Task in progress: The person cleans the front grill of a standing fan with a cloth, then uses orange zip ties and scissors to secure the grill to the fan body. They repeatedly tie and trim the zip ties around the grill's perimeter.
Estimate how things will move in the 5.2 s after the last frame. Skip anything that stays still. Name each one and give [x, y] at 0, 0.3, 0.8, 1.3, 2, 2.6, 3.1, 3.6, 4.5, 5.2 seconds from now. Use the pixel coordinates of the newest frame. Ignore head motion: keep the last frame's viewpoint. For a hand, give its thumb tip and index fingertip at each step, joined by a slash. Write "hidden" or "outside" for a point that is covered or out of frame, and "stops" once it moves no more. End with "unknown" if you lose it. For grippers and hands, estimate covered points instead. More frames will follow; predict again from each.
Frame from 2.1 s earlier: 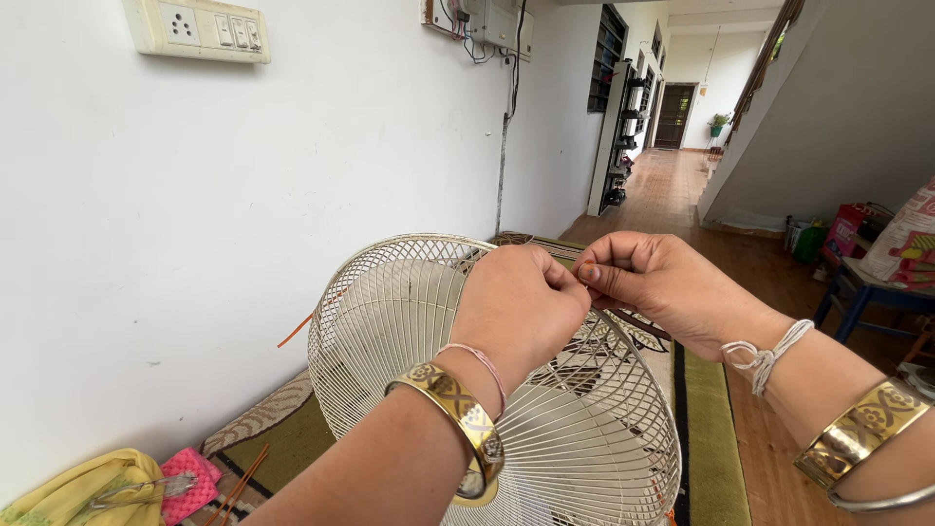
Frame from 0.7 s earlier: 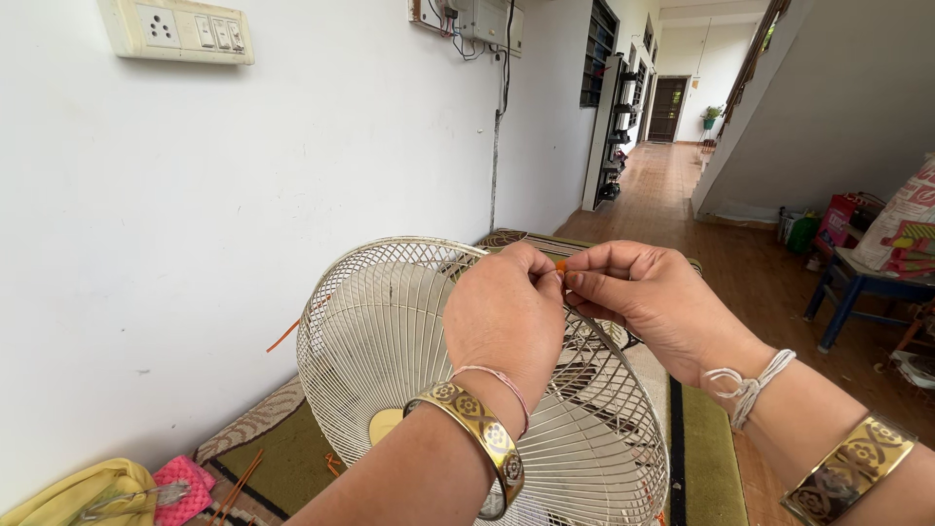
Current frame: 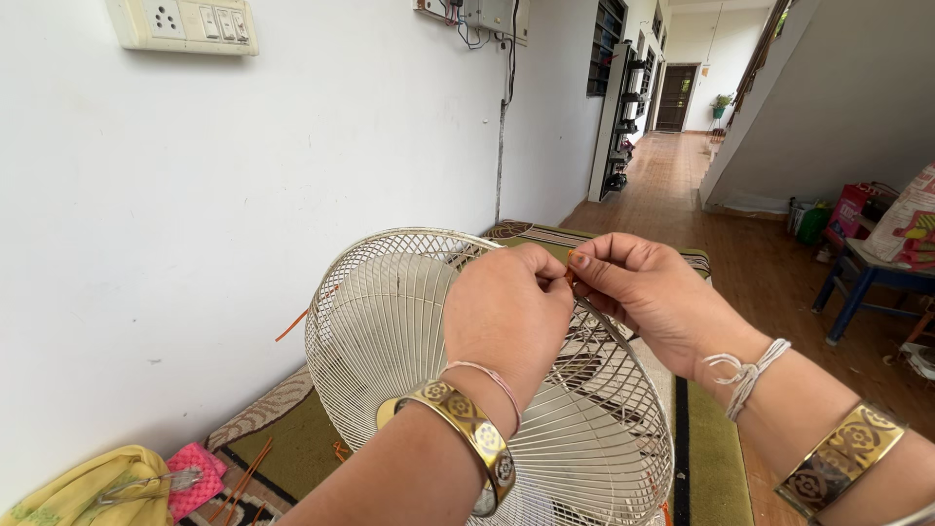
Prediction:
orange zip tie: [570, 273] [565, 267] [567, 266] [566, 260] [557, 265] [555, 273] [556, 271] [553, 274] [557, 271] [549, 283]
left hand: [569, 282]/[561, 285] [565, 279]/[553, 286] [561, 276]/[552, 283] [560, 270]/[555, 265] [551, 267]/[538, 265] [547, 267]/[542, 265] [527, 285]/[534, 277] [535, 284]/[536, 281] [543, 273]/[552, 277] [513, 279]/[513, 261]
right hand: [577, 259]/[574, 264] [577, 261]/[570, 269] [586, 275]/[578, 261] [583, 271]/[570, 263] [575, 278]/[583, 247] [564, 278]/[580, 256] [566, 272]/[589, 248] [566, 274]/[597, 237] [564, 278]/[561, 283] [566, 287]/[570, 300]

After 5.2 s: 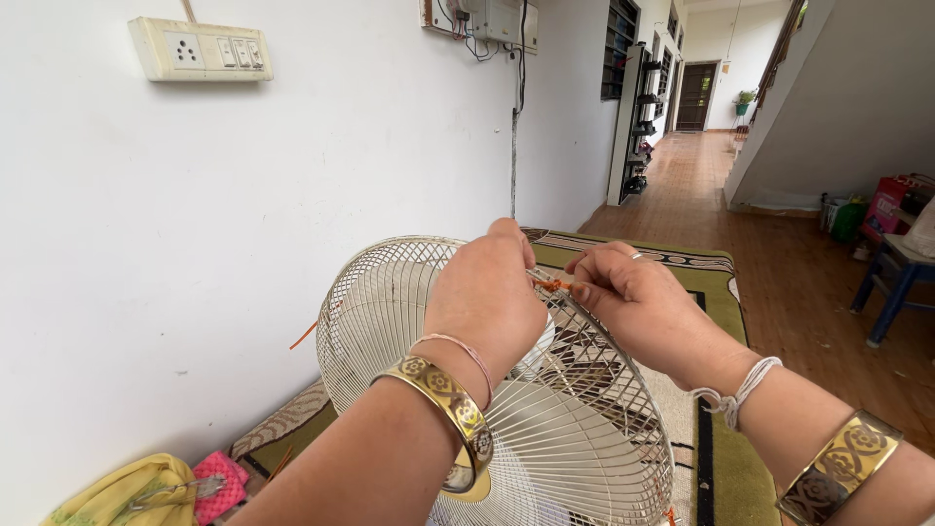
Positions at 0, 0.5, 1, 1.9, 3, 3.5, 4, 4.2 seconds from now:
orange zip tie: [557, 285] [567, 279] [583, 281] [592, 289] [604, 281] [607, 287] [601, 286] [608, 288]
left hand: [521, 281]/[521, 264] [552, 286]/[546, 290] [565, 279]/[569, 277] [532, 295]/[543, 286] [569, 289]/[566, 274] [576, 294]/[571, 278] stops
right hand: [574, 289]/[579, 301] [567, 293]/[574, 292] [595, 283]/[604, 286] [590, 292]/[601, 299] [591, 276]/[587, 281] stops

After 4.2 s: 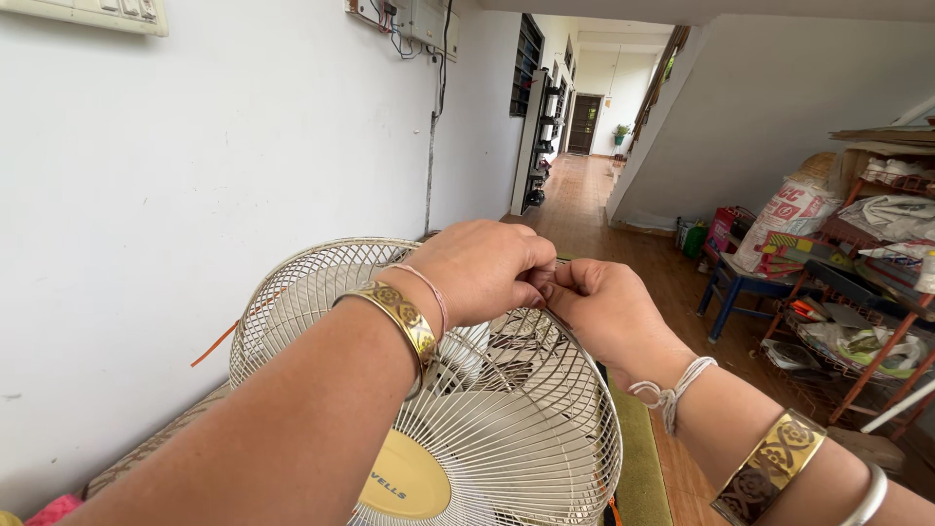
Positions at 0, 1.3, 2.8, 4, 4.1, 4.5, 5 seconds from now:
teal-handled scissors: hidden hidden outside outside outside [644, 322] [584, 310]
orange zip tie: [544, 297] [571, 296] hidden [609, 300] [609, 300] [609, 300] hidden
left hand: [531, 301]/[525, 292] [545, 301]/[541, 284] outside outside outside [499, 204]/[510, 257] [638, 266]/[572, 318]
right hand: [542, 292]/[533, 293] [553, 286]/[545, 289] outside outside outside [822, 367]/[687, 359] [713, 324]/[678, 291]

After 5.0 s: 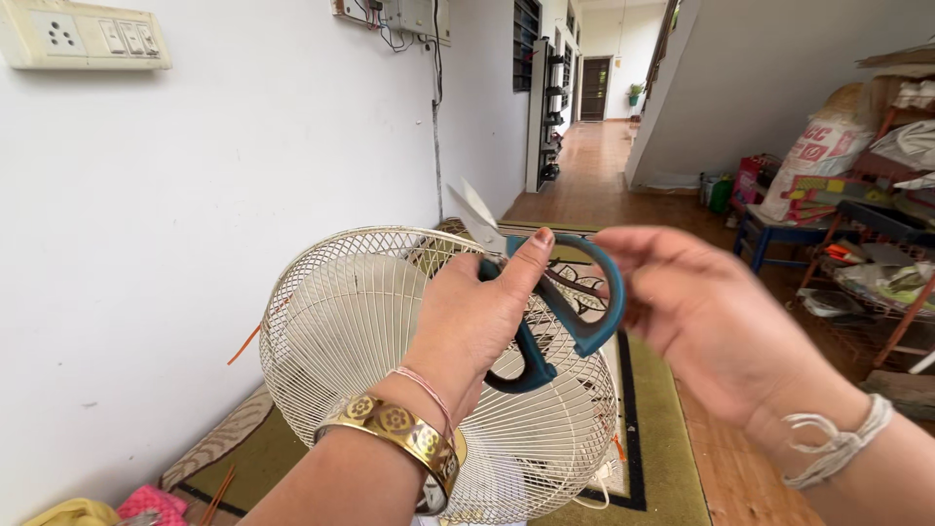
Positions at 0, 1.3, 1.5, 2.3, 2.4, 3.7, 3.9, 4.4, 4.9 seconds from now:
teal-handled scissors: [523, 278] [488, 247] [493, 239] [491, 239] [492, 237] [465, 249] [423, 278] [485, 332] [497, 307]
left hand: [552, 235]/[522, 286] [503, 260]/[489, 252] [517, 248]/[495, 238] [514, 252]/[502, 248] [514, 249]/[500, 247] [500, 199]/[471, 221] [440, 218]/[411, 264] [470, 266]/[480, 310] [506, 237]/[489, 296]
right hand: [636, 277]/[609, 252] [527, 246]/[528, 254] [521, 242]/[522, 249] [515, 274]/[505, 263] [511, 274]/[507, 260] [567, 262]/[552, 246] [598, 260]/[582, 251] [525, 372]/[503, 314] [485, 343]/[510, 274]

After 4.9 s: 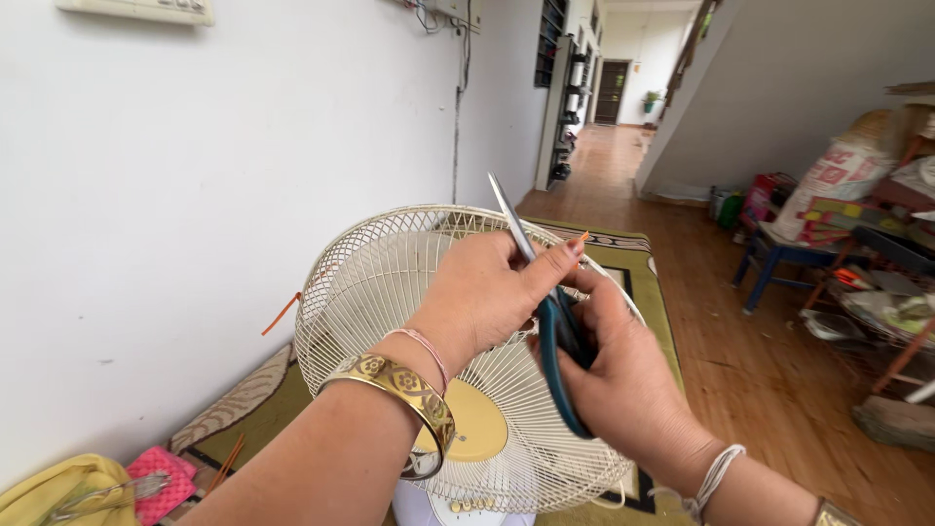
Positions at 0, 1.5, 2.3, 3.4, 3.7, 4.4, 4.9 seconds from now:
teal-handled scissors: [548, 304] outside [365, 450] [353, 326] [581, 262] [609, 268] [610, 263]
white and purple floral cloth: hidden outside outside [207, 428] stops
white Havells table fan: [475, 365] [475, 365] [475, 365] [475, 365] [454, 384] [457, 367] [414, 341]
orange zip tie: [581, 241] [581, 241] [581, 241] [581, 241] [581, 241] [584, 265] [566, 263]
left hand: [573, 234]/[539, 293] outside outside [290, 246]/[299, 240] [449, 224]/[458, 218] [570, 248]/[567, 251] [560, 240]/[558, 246]
right hand: [531, 338]/[559, 273] outside [342, 466]/[373, 431] [333, 336]/[366, 304] [542, 263]/[593, 248] [582, 280]/[610, 271] [576, 273]/[591, 273]

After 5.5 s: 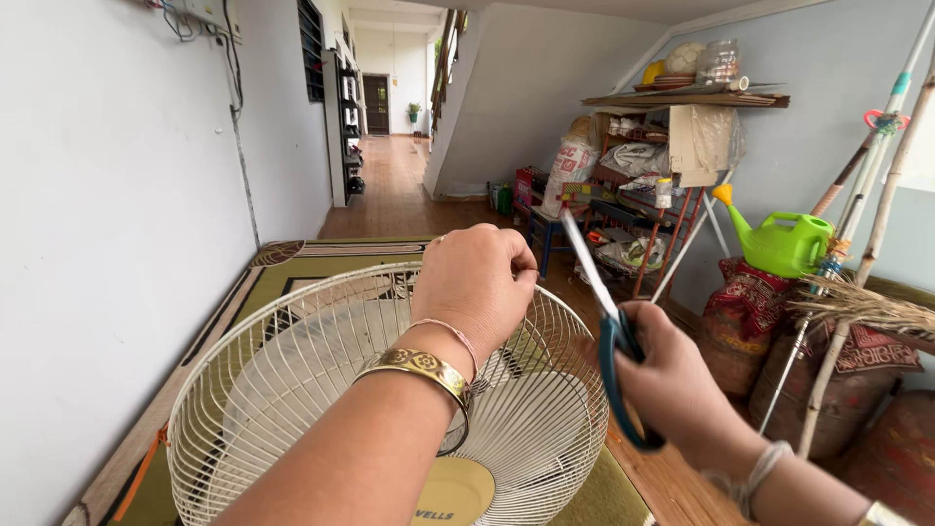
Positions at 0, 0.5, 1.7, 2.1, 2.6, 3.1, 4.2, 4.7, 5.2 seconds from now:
teal-handled scissors: [615, 330] [622, 349] [610, 329] [630, 301] [587, 283] [557, 275] [542, 264] [529, 250] [532, 262]
white Havells table fan: [394, 424] [414, 427] [435, 436] [417, 434] stops
left hand: [525, 270]/[528, 277] [536, 277]/[525, 282] [549, 302]/[544, 305] [597, 410]/[569, 427] [519, 252]/[504, 260] [516, 279]/[488, 275] [499, 276]/[459, 274] [515, 287]/[495, 270] [521, 301]/[515, 299]
right hand: [572, 338]/[602, 332] [608, 373]/[609, 317] [608, 350]/[589, 303] [612, 315]/[623, 296] [572, 295]/[568, 293] [537, 293]/[536, 278] [524, 283]/[527, 270] [517, 260]/[506, 253] [526, 264]/[510, 255]

